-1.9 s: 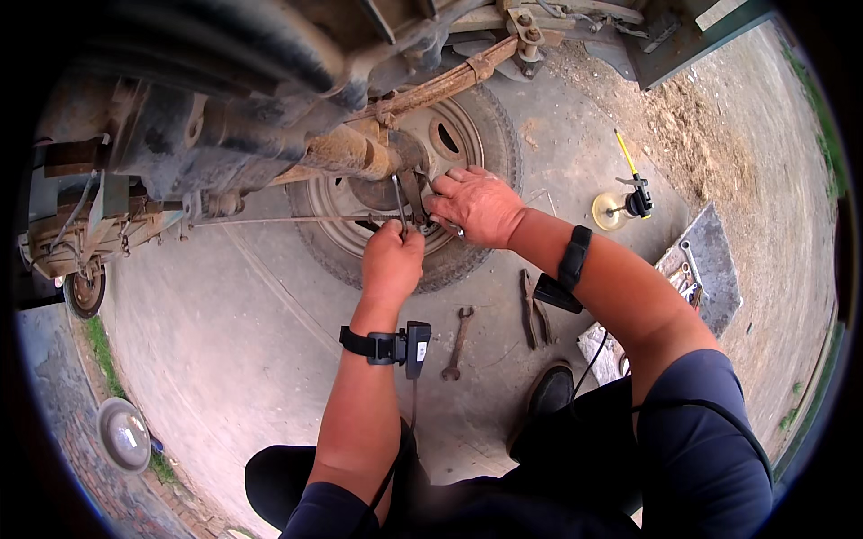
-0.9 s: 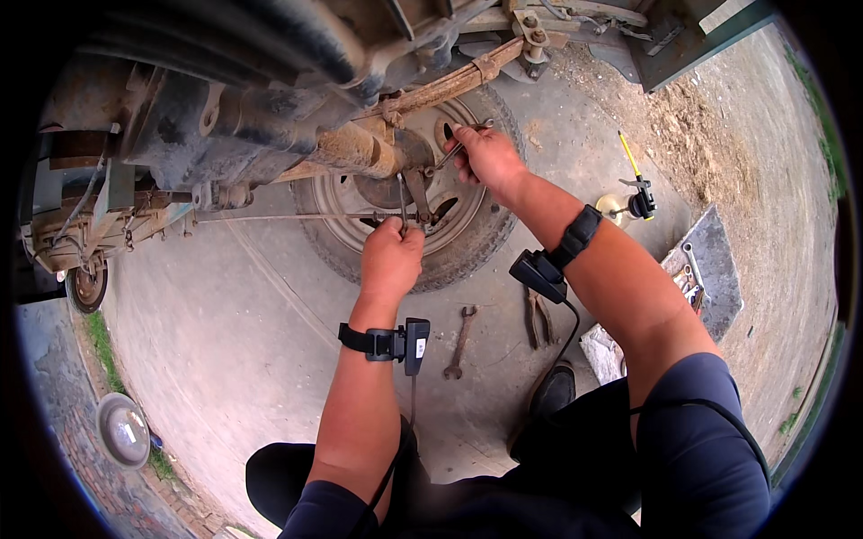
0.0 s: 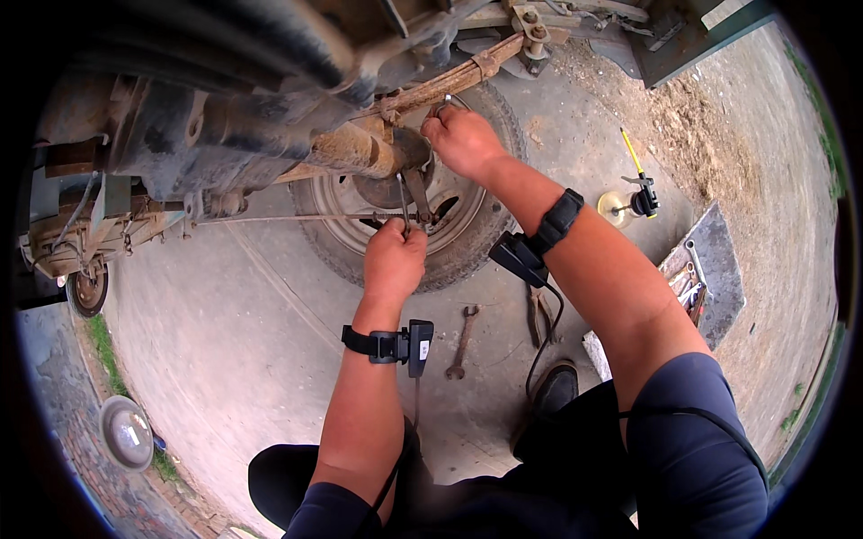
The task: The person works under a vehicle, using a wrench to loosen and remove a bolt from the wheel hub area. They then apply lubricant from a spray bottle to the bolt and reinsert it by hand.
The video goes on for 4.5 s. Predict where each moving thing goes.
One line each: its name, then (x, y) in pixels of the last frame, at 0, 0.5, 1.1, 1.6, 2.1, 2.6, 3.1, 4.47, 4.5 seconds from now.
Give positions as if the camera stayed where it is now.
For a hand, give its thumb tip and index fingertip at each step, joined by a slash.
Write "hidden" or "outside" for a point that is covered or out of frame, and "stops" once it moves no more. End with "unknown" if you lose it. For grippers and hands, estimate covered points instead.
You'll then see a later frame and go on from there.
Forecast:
silver offset ring wrench: (437, 127) (430, 132) (445, 196) (442, 193) (440, 189) (445, 180) (458, 168) (426, 148) (426, 148)
right hand: (430, 120)/(439, 128) (421, 134)/(427, 135) (462, 221)/(448, 210) (458, 216)/(440, 205) (458, 215)/(444, 210) (462, 207)/(457, 202) (471, 194)/(459, 166) (414, 156)/(424, 177) (414, 156)/(424, 177)

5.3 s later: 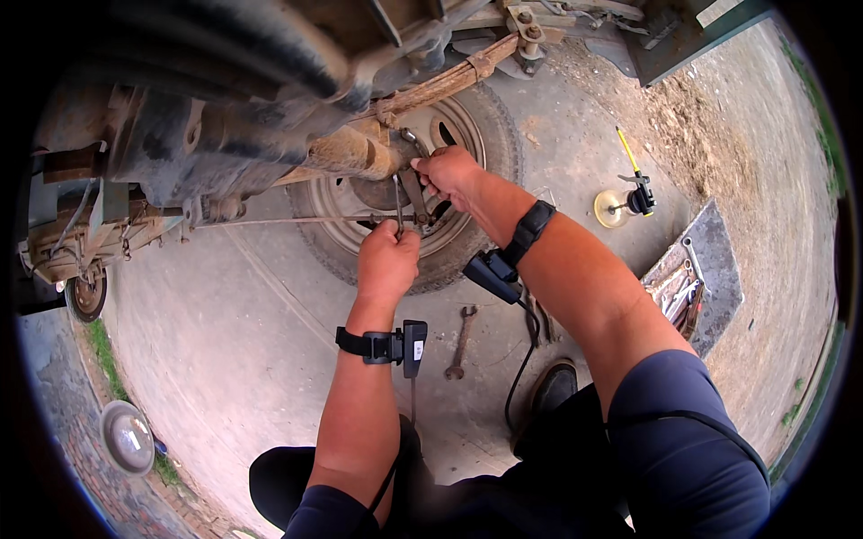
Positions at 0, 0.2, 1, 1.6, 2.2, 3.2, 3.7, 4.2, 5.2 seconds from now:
silver open-end wrench: (399, 206) (400, 205) (397, 207) (402, 210) (397, 211) (398, 214) (397, 220) (386, 223) (377, 232)
left hand: (410, 231)/(408, 248) (412, 227)/(410, 244) (404, 229)/(399, 241) (412, 235)/(407, 243) (407, 233)/(402, 243) (411, 239)/(406, 247) (407, 243)/(404, 248) (399, 247)/(400, 250) (392, 255)/(396, 261)

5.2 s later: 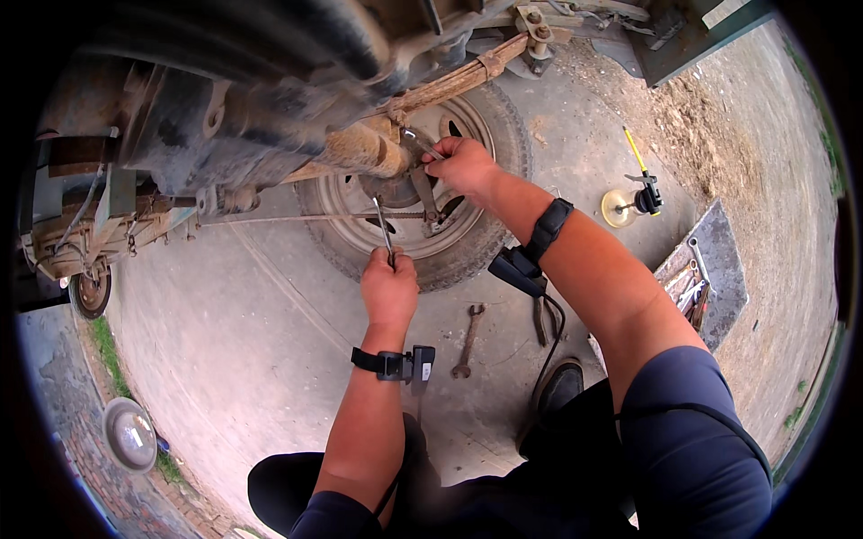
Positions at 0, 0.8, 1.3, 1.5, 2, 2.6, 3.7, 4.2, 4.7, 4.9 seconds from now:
silver open-end wrench: (384, 230) (376, 237) (342, 273) (350, 304) (347, 311) hidden hidden hidden hidden hidden
silver offset ring wrench: (427, 148) (421, 158) (427, 148) (437, 144) (428, 150) (428, 155) (439, 178) (429, 180) stops
left hand: (399, 254)/(403, 259) (393, 259)/(396, 262) (365, 280)/(371, 287) (366, 301)/(373, 304) (382, 280)/(387, 291) (398, 177)/(403, 181) (399, 174)/(394, 186) stops
right hand: (420, 161)/(428, 164) (422, 164)/(432, 167) (425, 166)/(428, 166) (433, 161)/(437, 164) (426, 167)/(433, 166) (426, 170)/(432, 167) (420, 204)/(438, 207) stops

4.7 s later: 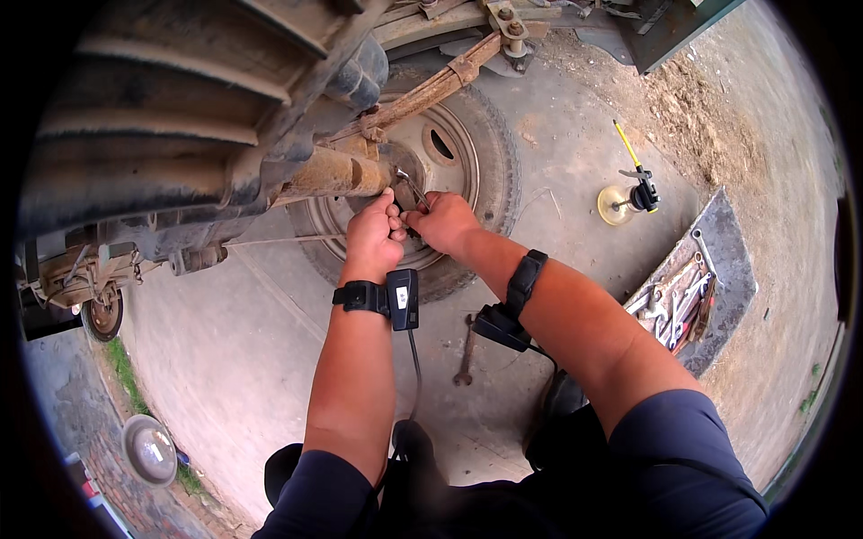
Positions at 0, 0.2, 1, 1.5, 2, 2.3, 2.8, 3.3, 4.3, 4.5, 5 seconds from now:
silver offset ring wrench: (418, 193) (416, 194) (417, 191) (420, 189) (429, 182) (444, 173) (440, 194) (445, 180) (409, 336) (393, 312) (408, 304)
left hand: (385, 189)/(383, 203) (386, 189)/(384, 203) (388, 221)/(388, 225) (391, 230)/(386, 231) (386, 223)/(386, 226) (376, 229)/(379, 232) (367, 232)/(370, 232) (370, 227)/(375, 229) (419, 326)/(422, 330) (398, 317)/(403, 322) (417, 315)/(417, 321)
right hand: (408, 217)/(426, 217) (407, 216)/(423, 215) (406, 211)/(420, 218) (409, 212)/(422, 214) (424, 194)/(435, 203) (450, 178)/(448, 176) (447, 195)/(441, 186) (446, 194)/(444, 190) (488, 352)/(482, 347) (500, 361)/(490, 352) (491, 348)/(485, 342)

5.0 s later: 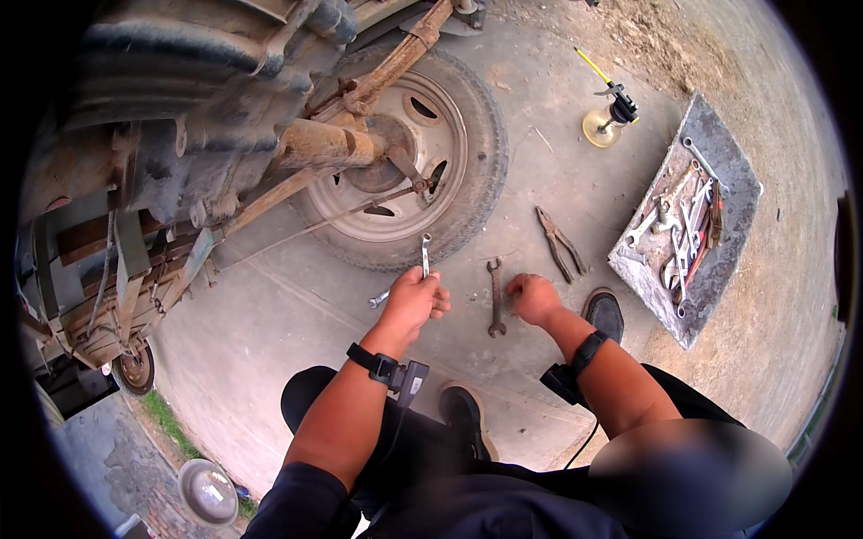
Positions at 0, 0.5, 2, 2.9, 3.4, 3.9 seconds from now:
silver offset ring wrench: (426, 265) (426, 262) (426, 256) (439, 249) (460, 252) (503, 240)
left hand: (437, 274)/(439, 281) (435, 271)/(439, 278) (434, 265)/(438, 273) (446, 263)/(450, 270) (463, 273)/(462, 280) (454, 271)/(451, 271)
right hand: (517, 295)/(511, 291) (521, 273)/(519, 274) (514, 271)/(519, 267) (477, 257)/(474, 263) (459, 246)/(451, 251) (501, 231)/(496, 232)

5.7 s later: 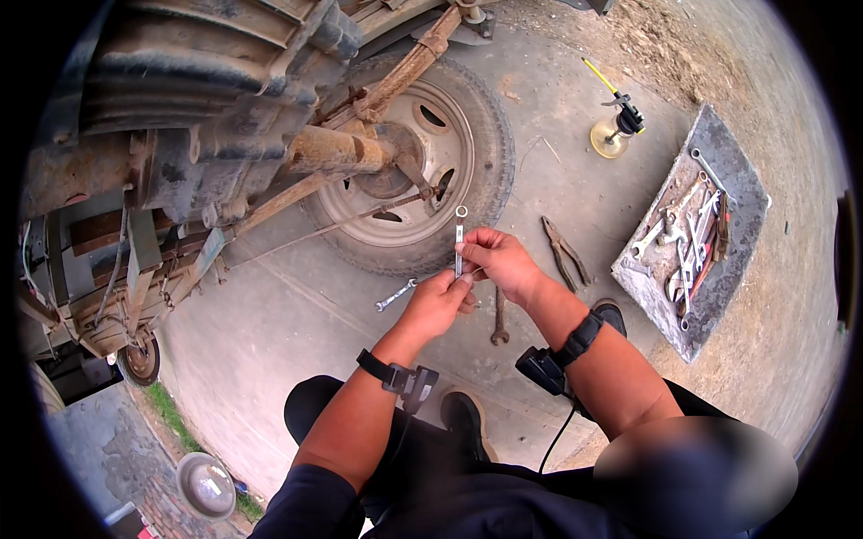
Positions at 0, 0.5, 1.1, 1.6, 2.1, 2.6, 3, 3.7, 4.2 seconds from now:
silver offset ring wrench: (458, 245) (459, 248) (396, 205) (394, 202) (398, 199) (398, 197) (406, 196) (400, 195) (397, 197)
small thin metal fastener: hidden hidden (465, 242) (469, 241) (464, 242) (461, 238) (472, 234) (482, 223) (489, 215)
left hand: (467, 277)/(472, 286) (463, 273)/(465, 284) (403, 216)/(412, 226) (397, 219)/(394, 225) (405, 208)/(414, 221) (402, 209)/(414, 218) (415, 204)/(430, 207) (406, 199)/(407, 213) (404, 208)/(400, 221)
right hand: (458, 246)/(459, 248) (459, 249)/(461, 251) (468, 238)/(464, 245) (473, 237)/(467, 242) (468, 238)/(464, 244) (469, 232)/(463, 239) (480, 226)/(471, 233) unknown

